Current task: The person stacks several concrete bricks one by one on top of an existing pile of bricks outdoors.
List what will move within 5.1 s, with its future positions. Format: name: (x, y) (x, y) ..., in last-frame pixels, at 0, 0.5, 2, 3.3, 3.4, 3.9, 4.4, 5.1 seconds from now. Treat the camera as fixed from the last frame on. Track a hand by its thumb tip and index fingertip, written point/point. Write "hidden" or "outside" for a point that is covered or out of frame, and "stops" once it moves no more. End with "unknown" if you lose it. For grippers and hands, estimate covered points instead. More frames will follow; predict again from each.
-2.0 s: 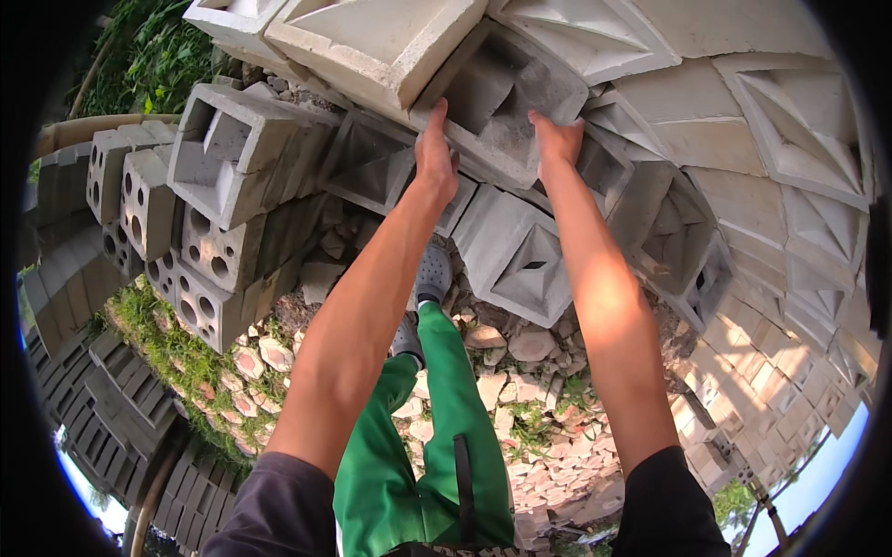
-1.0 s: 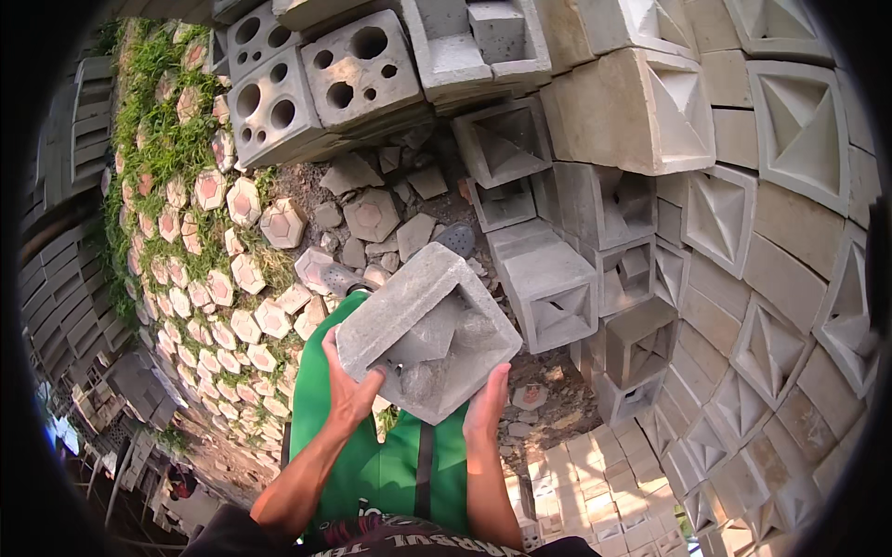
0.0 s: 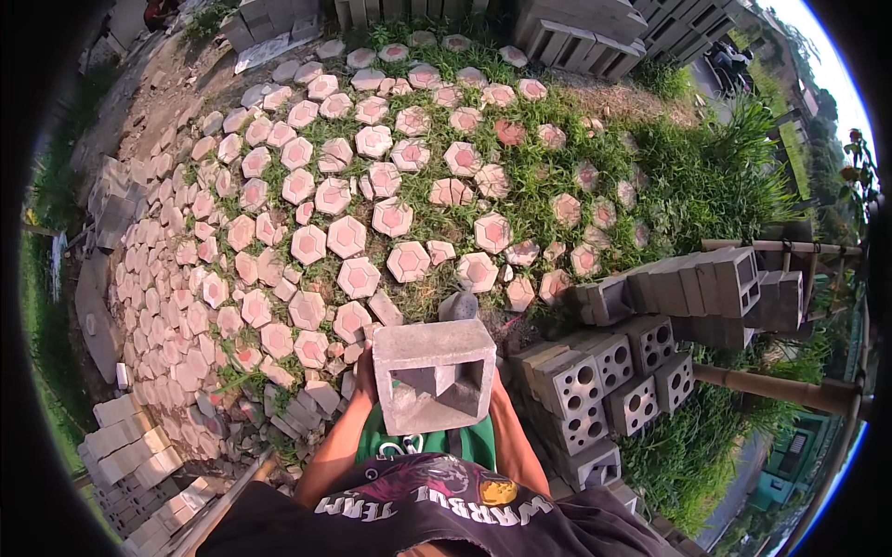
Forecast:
square gray concrete breeze block: (433, 376) (475, 247) outside outside outside outside outside outside
left hand: (366, 340)/(391, 338) (390, 219)/(414, 222) (286, 29)/(302, 23) outside outside outside outside outside
right hand: (475, 351)/(465, 345) (508, 230)/(491, 225) (358, 10)/(349, 18) outside outside outside outside outside

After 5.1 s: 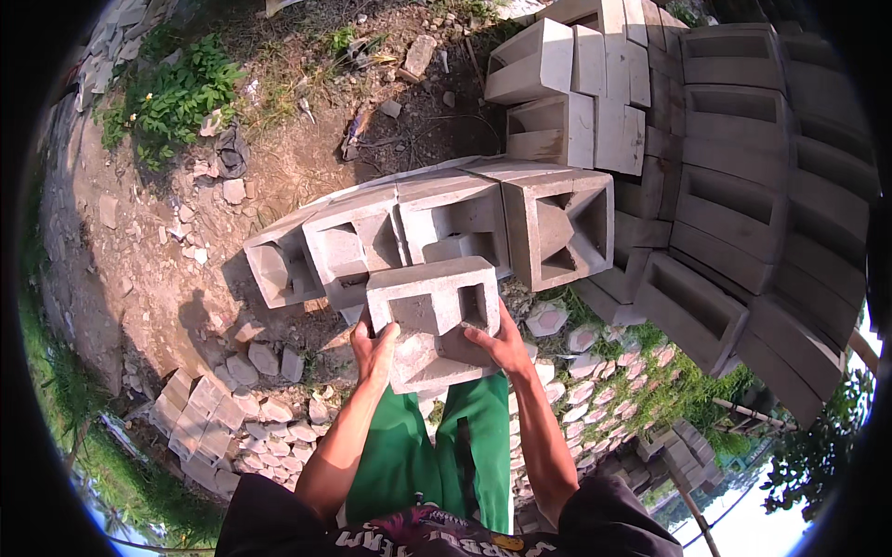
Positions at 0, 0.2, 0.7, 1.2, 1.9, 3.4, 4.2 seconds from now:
square gray concrete breeze block: (435, 324) (439, 274) (440, 243) (448, 245) (463, 238) (561, 381) hidden
left hand: (393, 328)/(383, 306) (396, 285)/(391, 267) (405, 262)/(391, 241) (383, 245)/(380, 233) (413, 233)/(405, 216) (544, 429)/(544, 422) (612, 491)/(607, 483)
right hand: (467, 334)/(483, 289) (472, 295)/(491, 253) (477, 260)/(490, 232) (465, 298)/(471, 286) (482, 295)/(492, 277) (547, 440)/(534, 440) (576, 506)/(565, 505)

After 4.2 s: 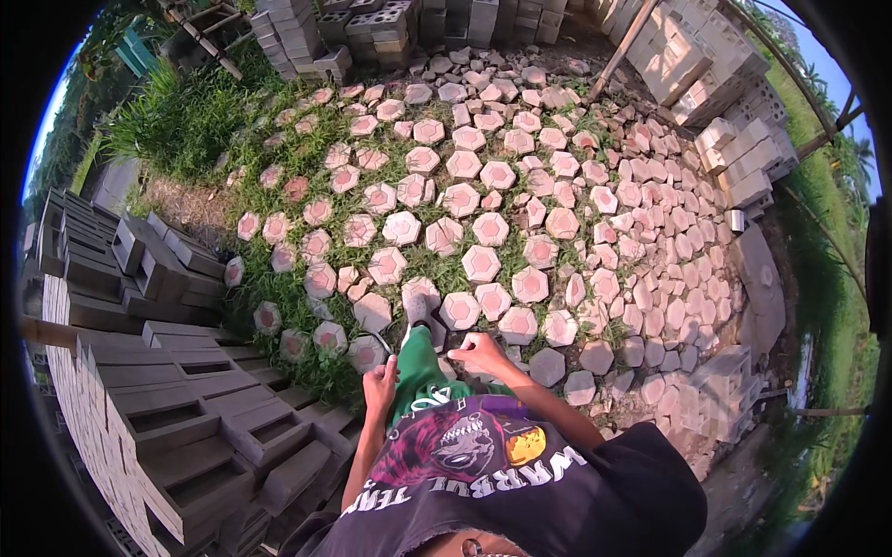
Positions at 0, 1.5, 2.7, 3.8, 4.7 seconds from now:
left hand: (392, 357)/(397, 374) (466, 57)/(468, 69) (437, 10)/(438, 12) (455, 20)/(455, 24) (448, 29)/(450, 33)
right hand: (451, 354)/(464, 354) (506, 74)/(513, 78) (472, 8)/(474, 11) (453, 45)/(452, 43) (453, 35)/(452, 36)

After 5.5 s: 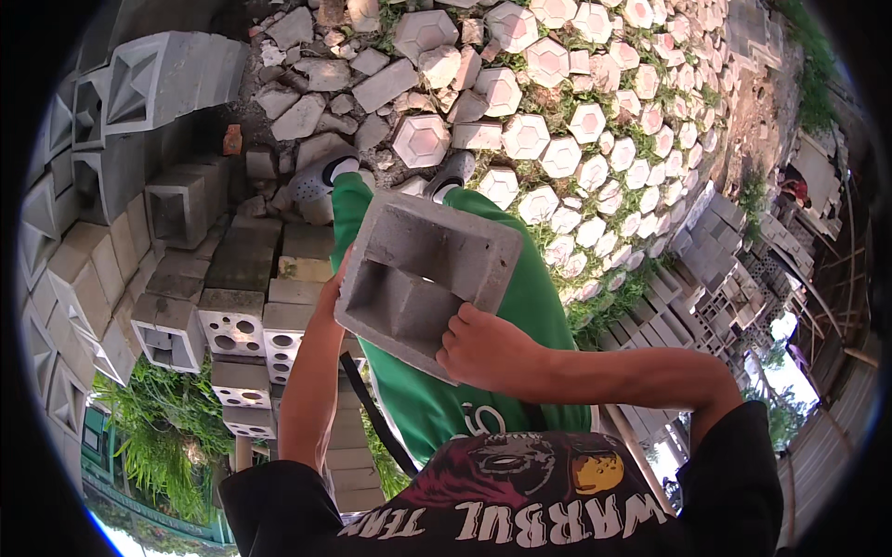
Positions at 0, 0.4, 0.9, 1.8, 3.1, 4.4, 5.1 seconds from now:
square gray concrete breeze block: (428, 284) (563, 309) (696, 303) (713, 296) (751, 278) (759, 261) (747, 251)
left hand: (374, 237)/(397, 258) (561, 225)/(543, 231) (725, 261)/(706, 258) (730, 269)/(717, 270) (758, 255)/(752, 258) (761, 250)/(758, 246) (748, 240)/(745, 235)
right hand: (470, 358)/(471, 352) (665, 402)/(678, 372) (679, 317)/(672, 289) (698, 310)/(696, 294) (740, 291)/(739, 279) (749, 271)/(749, 262) (742, 252)/(735, 254)

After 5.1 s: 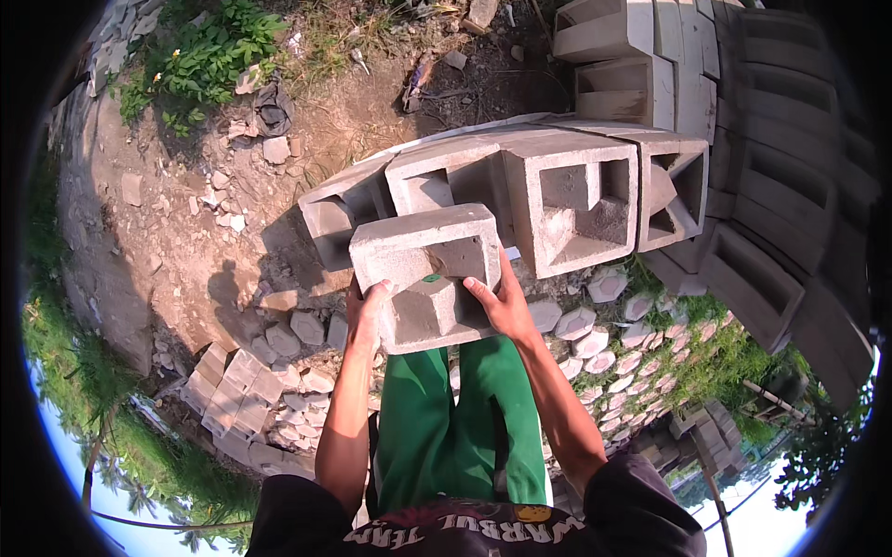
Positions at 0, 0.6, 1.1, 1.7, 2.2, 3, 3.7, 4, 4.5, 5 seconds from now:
square gray concrete breeze block: (429, 278) (434, 226) (437, 225) (448, 222) (453, 219) (459, 227) (459, 227) hidden hidden hidden
left hand: (387, 283)/(380, 264) (395, 233)/(382, 217) (349, 192)/(386, 190) (368, 183)/(401, 181) (374, 178)/(405, 175) (441, 304)/(421, 295) (631, 428)/(601, 433) (669, 456)/(644, 457) (664, 474)/(660, 470) (649, 494)/(660, 488)
right hand: (467, 282)/(490, 236) (480, 223)/(502, 193) (483, 293)/(490, 286) (479, 275)/(487, 258) (483, 270)/(484, 261) (472, 360)/(469, 342) (594, 447)/(593, 430) (623, 457)/(619, 443) (627, 493)/(624, 485) (626, 501)/(624, 493)

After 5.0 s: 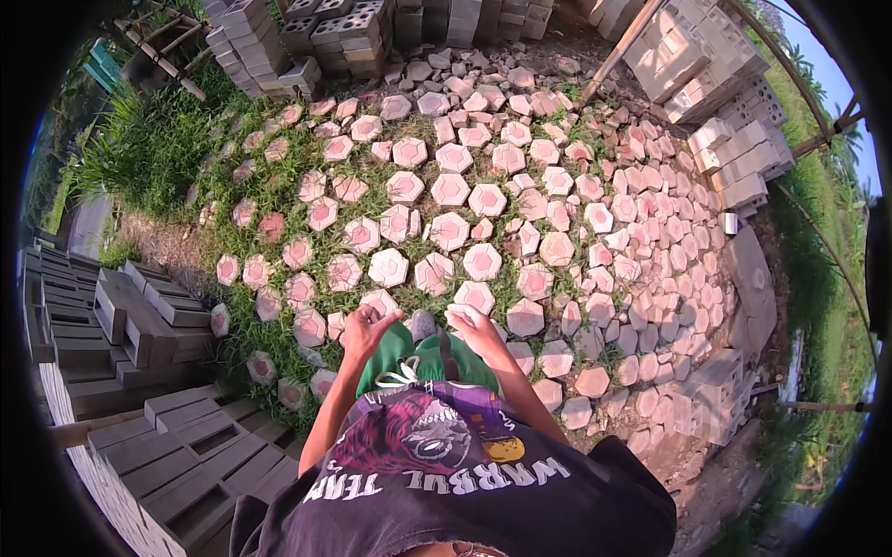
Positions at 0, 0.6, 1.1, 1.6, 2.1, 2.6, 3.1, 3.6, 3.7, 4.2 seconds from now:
left hand: (400, 312)/(375, 328) (395, 129)/(403, 155) (449, 44)/(457, 62) (450, 9)/(453, 19) (457, 2)/(465, 10) outside outside outside outside/(448, 0) outside
right hand: (452, 315)/(450, 310) (445, 168)/(444, 171) (480, 75)/(473, 86) (495, 30)/(501, 35) (497, 17)/(498, 21) outside outside outside stops

